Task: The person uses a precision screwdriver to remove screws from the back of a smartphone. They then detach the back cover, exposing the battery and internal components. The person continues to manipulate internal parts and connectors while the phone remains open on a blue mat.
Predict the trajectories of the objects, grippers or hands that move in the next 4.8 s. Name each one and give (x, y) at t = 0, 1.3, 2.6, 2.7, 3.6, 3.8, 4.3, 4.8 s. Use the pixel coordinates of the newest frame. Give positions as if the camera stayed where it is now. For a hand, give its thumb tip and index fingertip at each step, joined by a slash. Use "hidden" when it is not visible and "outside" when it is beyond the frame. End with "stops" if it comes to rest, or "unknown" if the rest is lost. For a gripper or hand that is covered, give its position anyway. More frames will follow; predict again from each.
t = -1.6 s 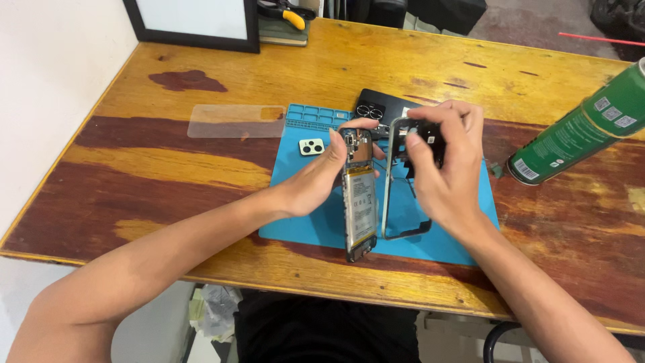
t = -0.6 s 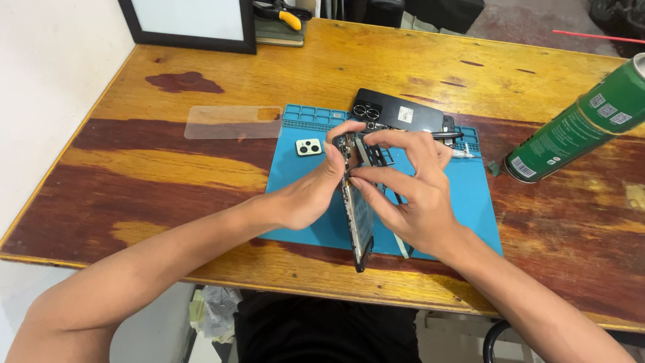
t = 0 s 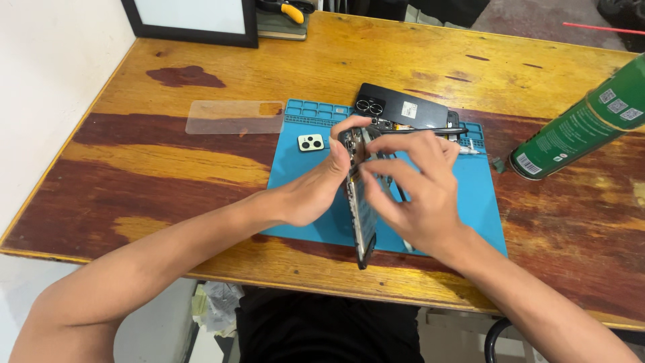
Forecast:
opened smartphone body with white battery: (361, 202) (352, 179) (357, 192) (357, 192) (344, 203) (347, 208) (357, 209) (350, 211)
black phone midframe with silver rim: (386, 189) (442, 117) stops
silver precision screwdriver: (464, 149) (464, 149) (464, 149) (464, 149) (464, 149) (464, 149) (439, 153) (423, 157)
small black loudspeaker module: hidden (388, 214) (388, 224) (388, 224) (383, 223) (388, 224) (400, 222) (400, 224)
left hand: (335, 145)/(375, 126) (337, 178)/(340, 128) (318, 212)/(363, 135) (319, 213)/(365, 132) (318, 226)/(324, 173) (322, 235)/(322, 180) (344, 237)/(330, 182) (296, 232)/(321, 177)
right hand: (366, 177)/(370, 169) (442, 123)/(442, 115) (418, 154)/(421, 133) (417, 154)/(421, 133) (421, 154)/(422, 132) (421, 154)/(422, 130) (429, 153)/(433, 143) (425, 151)/(428, 139)

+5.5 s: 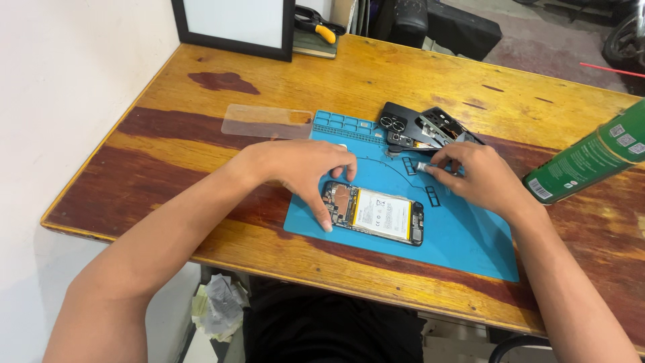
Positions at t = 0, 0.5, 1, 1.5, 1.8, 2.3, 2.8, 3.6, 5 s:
silver precision screwdriver: (445, 172) (445, 174) (439, 175) (438, 186) (457, 161) stops
left hand: (321, 230)/(346, 180) (321, 230)/(346, 179) (351, 165)/(344, 150) (347, 162)/(348, 160) (353, 161)/(348, 156) (367, 177)/(358, 163) (358, 241)/(368, 191) (357, 240)/(356, 190) (356, 239)/(355, 190)
right hand: (430, 173)/(434, 164) (428, 178)/(434, 163) (417, 185)/(422, 165) (414, 189)/(413, 182) (416, 188)/(417, 180) (428, 227)/(416, 207) (421, 242)/(414, 206) (416, 248)/(408, 200) (414, 240)/(418, 205)

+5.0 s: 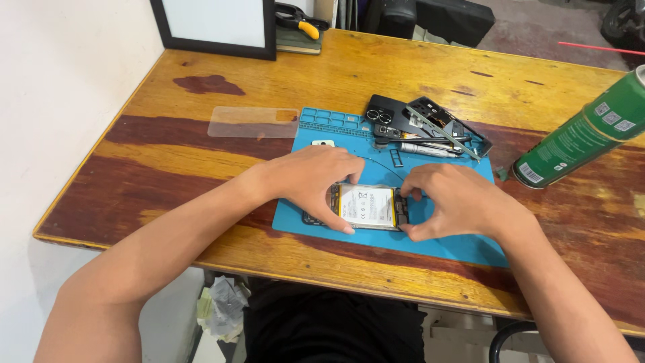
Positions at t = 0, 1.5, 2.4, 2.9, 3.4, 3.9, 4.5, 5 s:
thin black antenna cable: (377, 162) (377, 162) (379, 165) (386, 147) (408, 139) (386, 144) (377, 148) (379, 150)
small black loudspeaker module: (402, 211) hidden hidden hidden (449, 177) (449, 177) hidden hidden
left hand: (346, 234)/(343, 185) (334, 160)/(331, 151) (347, 168)/(347, 152) (357, 167)/(358, 142) (359, 157)/(348, 160) (374, 188)/(378, 143) (348, 119)/(347, 132) (352, 124)/(348, 140)
right hand: (404, 232)/(408, 196) (454, 173)/(446, 156) (414, 190)/(415, 179) (416, 164)/(420, 155) (448, 127)/(453, 125) (429, 148)/(428, 141) (413, 174)/(408, 159) (416, 209)/(406, 191)

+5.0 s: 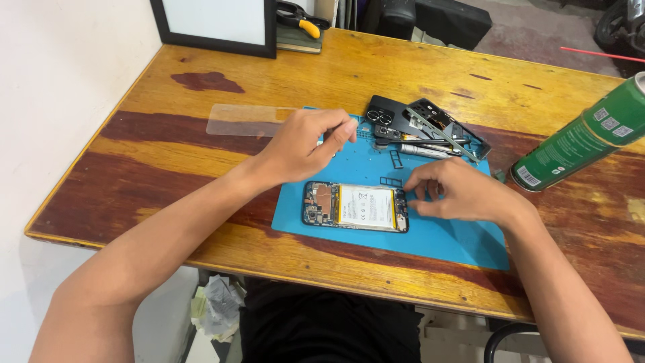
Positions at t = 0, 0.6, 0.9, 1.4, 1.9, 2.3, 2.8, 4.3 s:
opened smartphone body with white battery: (356, 207) (356, 207) (356, 207) (356, 207) (356, 207) (356, 207) (356, 207) (381, 186)
thin black antenna cable: (380, 150) (385, 152) (386, 151) (382, 152) (377, 149) (375, 154) (376, 168) (386, 160)
left hand: (354, 124)/(349, 139) (361, 142)/(353, 150) (360, 147)/(360, 148) (362, 154)/(362, 151) (350, 147)/(342, 146) (344, 155)/(340, 153) (354, 170)/(354, 164) (365, 170)/(370, 167)
right hand: (415, 210)/(406, 191) (403, 199)/(418, 197) (411, 182)/(406, 157) (402, 170)/(403, 140) (404, 163)/(402, 154) (406, 165)/(404, 156) (384, 182)/(381, 162) (395, 169)/(392, 157)

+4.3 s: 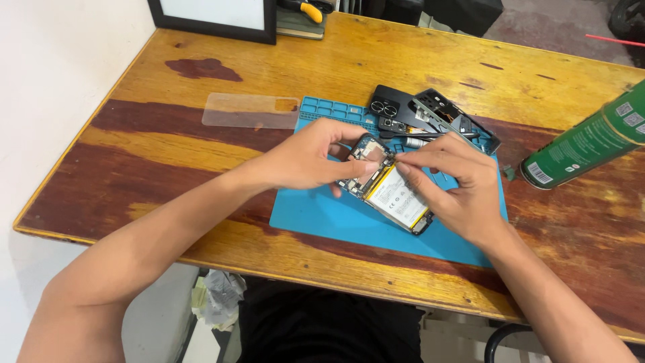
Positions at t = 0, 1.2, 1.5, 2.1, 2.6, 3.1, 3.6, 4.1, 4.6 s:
left hand: (371, 169)/(375, 166) (380, 162)/(386, 160) (381, 159)/(384, 161) (381, 159)/(383, 161) (378, 156)/(379, 164) (377, 161)/(381, 164) (378, 159)/(383, 162) (379, 164)/(370, 170) (380, 164)/(370, 166)
right hand: (403, 169)/(401, 157) (399, 157)/(398, 142) stops

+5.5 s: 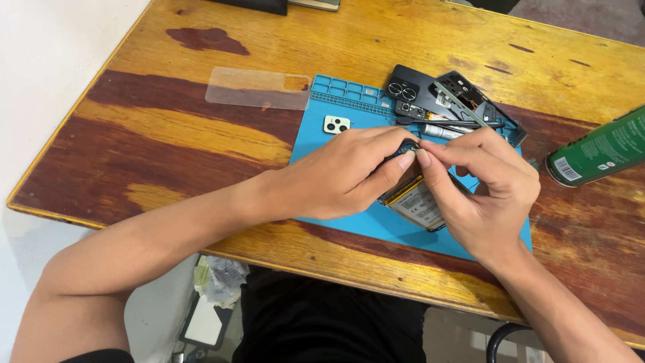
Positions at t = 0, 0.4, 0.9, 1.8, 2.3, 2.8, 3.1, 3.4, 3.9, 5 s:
left hand: (409, 162)/(400, 162) (404, 161)/(398, 162) (404, 158)/(405, 160) (401, 155)/(403, 152) (404, 158)/(395, 159) (407, 153)/(407, 155) (408, 171)/(413, 157) (407, 161)/(410, 158) (404, 159)/(413, 157) (406, 158)/(415, 155)

